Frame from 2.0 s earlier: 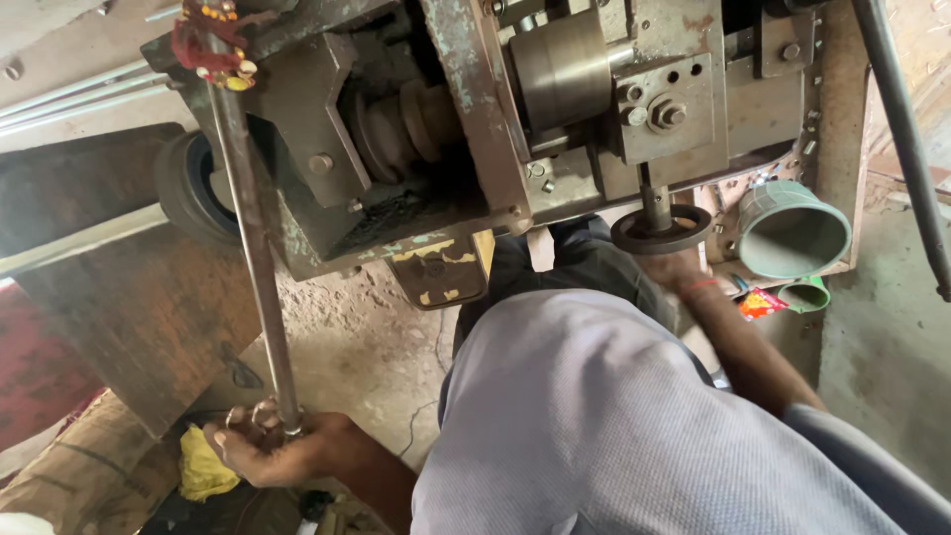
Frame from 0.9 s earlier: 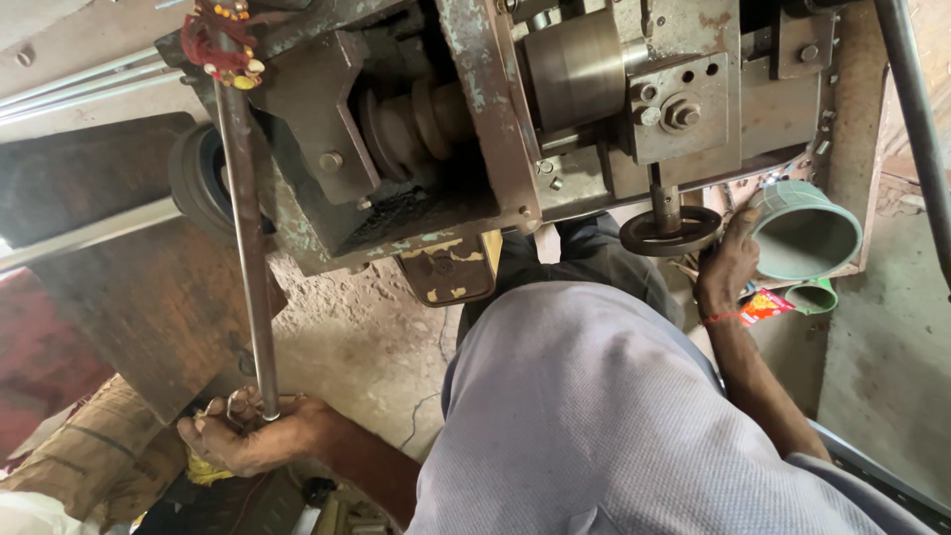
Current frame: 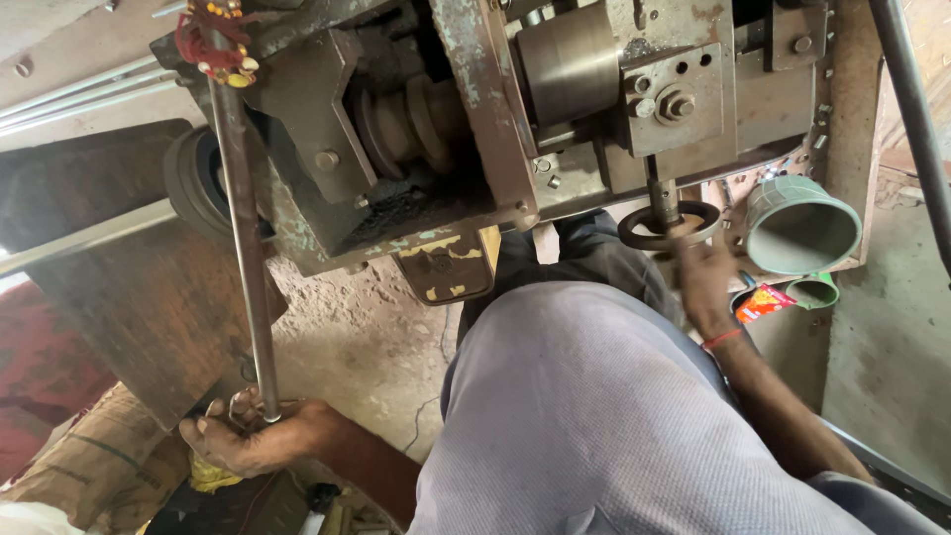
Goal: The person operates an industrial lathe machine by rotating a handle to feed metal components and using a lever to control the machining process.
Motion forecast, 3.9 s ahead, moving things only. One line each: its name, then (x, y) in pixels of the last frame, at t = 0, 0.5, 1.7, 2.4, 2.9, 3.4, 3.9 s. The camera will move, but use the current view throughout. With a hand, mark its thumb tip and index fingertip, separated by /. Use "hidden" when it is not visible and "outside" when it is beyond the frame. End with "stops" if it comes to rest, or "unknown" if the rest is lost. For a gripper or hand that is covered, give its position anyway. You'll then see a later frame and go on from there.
right hand: (679, 232)/(674, 241) (641, 269)/(638, 277) (749, 209)/(704, 228) (748, 207)/(710, 237) (682, 243)/(670, 239) (643, 258)/(646, 233) (636, 247)/(630, 257)

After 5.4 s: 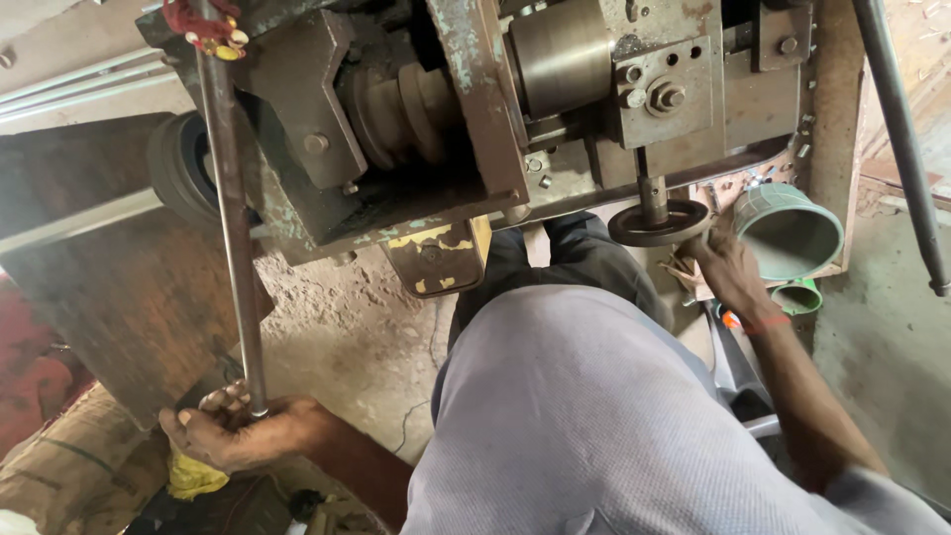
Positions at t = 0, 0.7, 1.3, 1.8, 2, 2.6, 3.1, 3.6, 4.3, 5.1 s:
left hand: (200, 426)/(183, 404) (193, 427)/(174, 403) (183, 420)/(164, 399) (186, 419)/(171, 398) (187, 420)/(172, 398) (190, 419)/(171, 400) (234, 393)/(201, 412) (191, 420)/(175, 395) (192, 423)/(173, 403) (193, 426)/(176, 405)
right hand: (681, 240)/(676, 247) (664, 251)/(650, 235) (739, 205)/(696, 221) (740, 199)/(701, 240) (744, 191)/(701, 227) (686, 224)/(684, 221) (662, 238)/(654, 223) (636, 243)/(637, 235) (747, 198)/(698, 234) (616, 251)/(622, 246)

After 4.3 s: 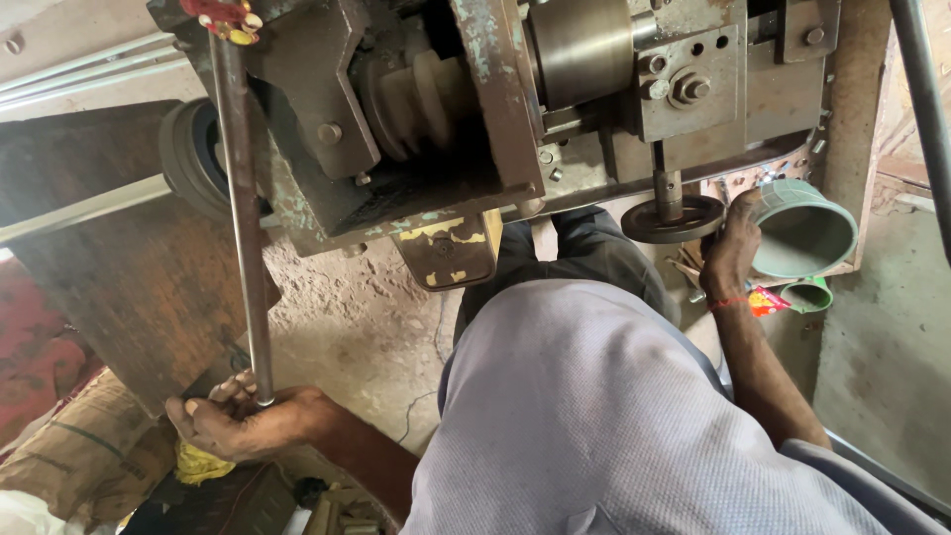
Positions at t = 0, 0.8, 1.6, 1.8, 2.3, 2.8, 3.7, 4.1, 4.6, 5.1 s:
left hand: (194, 412)/(175, 391) (196, 414)/(179, 393) (193, 416)/(175, 393) (187, 412)/(166, 390) (193, 407)/(170, 390) (192, 406)/(172, 386) (190, 410)/(167, 398) (239, 392)/(205, 404) (187, 410)/(166, 393) (191, 407)/(167, 393)
right hand: (760, 197)/(708, 232) (623, 248)/(630, 243) (644, 245)/(639, 235) (677, 234)/(665, 217) (750, 209)/(704, 217) (759, 202)/(712, 239) (682, 244)/(668, 247) (665, 233)/(660, 215) (639, 243)/(638, 230) (754, 199)/(703, 218)

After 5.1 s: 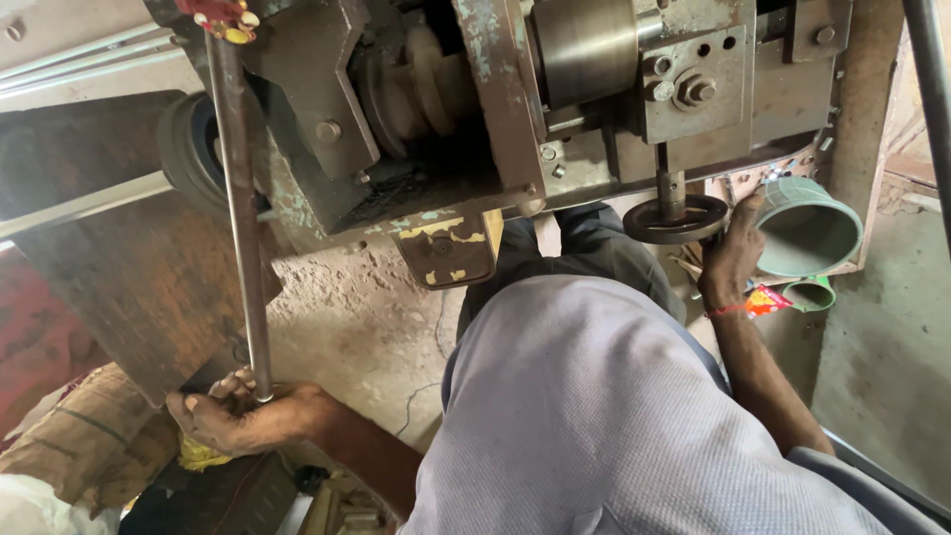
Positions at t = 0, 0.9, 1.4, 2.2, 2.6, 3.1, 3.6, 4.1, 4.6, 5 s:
left hand: (191, 404)/(167, 388) (190, 405)/(169, 387) (236, 410)/(214, 395) (193, 401)/(166, 385) (195, 401)/(171, 386) (195, 403)/(170, 391) (197, 404)/(172, 390) (197, 413)/(181, 388) (200, 409)/(182, 391) (201, 405)/(181, 388)
right hand: (762, 197)/(709, 216) (633, 245)/(628, 226) (658, 243)/(648, 230) (659, 233)/(650, 242) (753, 196)/(715, 217) (766, 192)/(728, 223) (704, 227)/(701, 217) (665, 238)/(655, 216) (647, 242)/(644, 227) (764, 201)/(708, 207)

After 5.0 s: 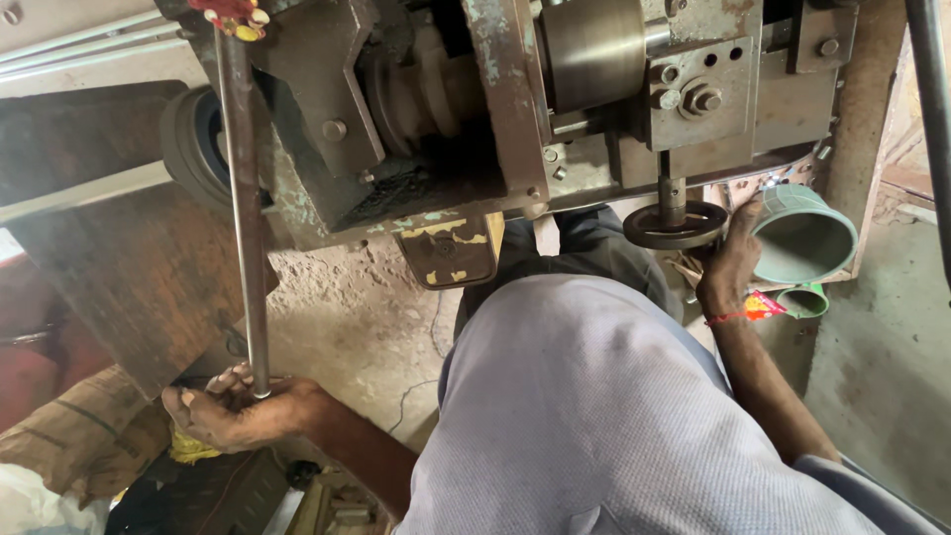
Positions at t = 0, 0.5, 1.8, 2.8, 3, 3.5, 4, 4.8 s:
left hand: (196, 404)/(176, 387) (189, 408)/(169, 387) (198, 406)/(178, 387) (189, 406)/(169, 384) (190, 405)/(169, 382) (190, 403)/(169, 384) (215, 407)/(196, 387) (185, 402)/(161, 387)
right hand: (761, 208)/(706, 212) (759, 203)/(702, 214) (634, 253)/(636, 253) (759, 203)/(707, 234) (756, 199)/(696, 217) (624, 246)/(630, 230) (647, 243)/(641, 232) (651, 236)/(642, 249)

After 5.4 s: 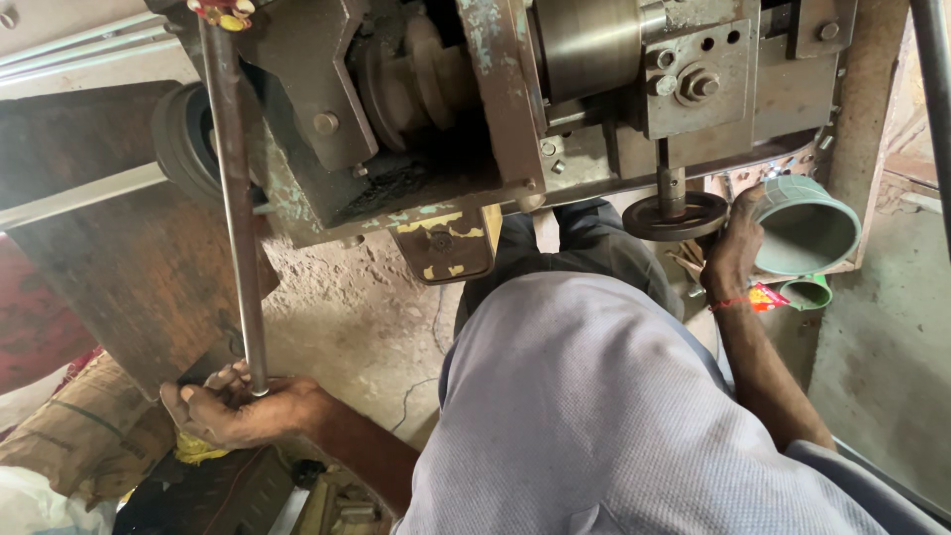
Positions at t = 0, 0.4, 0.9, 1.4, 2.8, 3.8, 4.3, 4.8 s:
long steel lever: (235, 189) (237, 189) (234, 188) (244, 190) (243, 192) (256, 188) (244, 196) (250, 197)
left hand: (187, 398)/(166, 380) (188, 399)/(165, 382) (190, 399)/(166, 385) (189, 402)/(175, 382) (208, 398)/(185, 385) (207, 400)/(189, 383) (223, 370)/(181, 392) (204, 403)/(199, 378)
right hand: (762, 196)/(710, 222) (755, 194)/(708, 220) (694, 234)/(683, 225) (641, 240)/(644, 237) (766, 193)/(716, 222) (661, 242)/(651, 231) (638, 248)/(639, 241) (760, 201)/(708, 227)

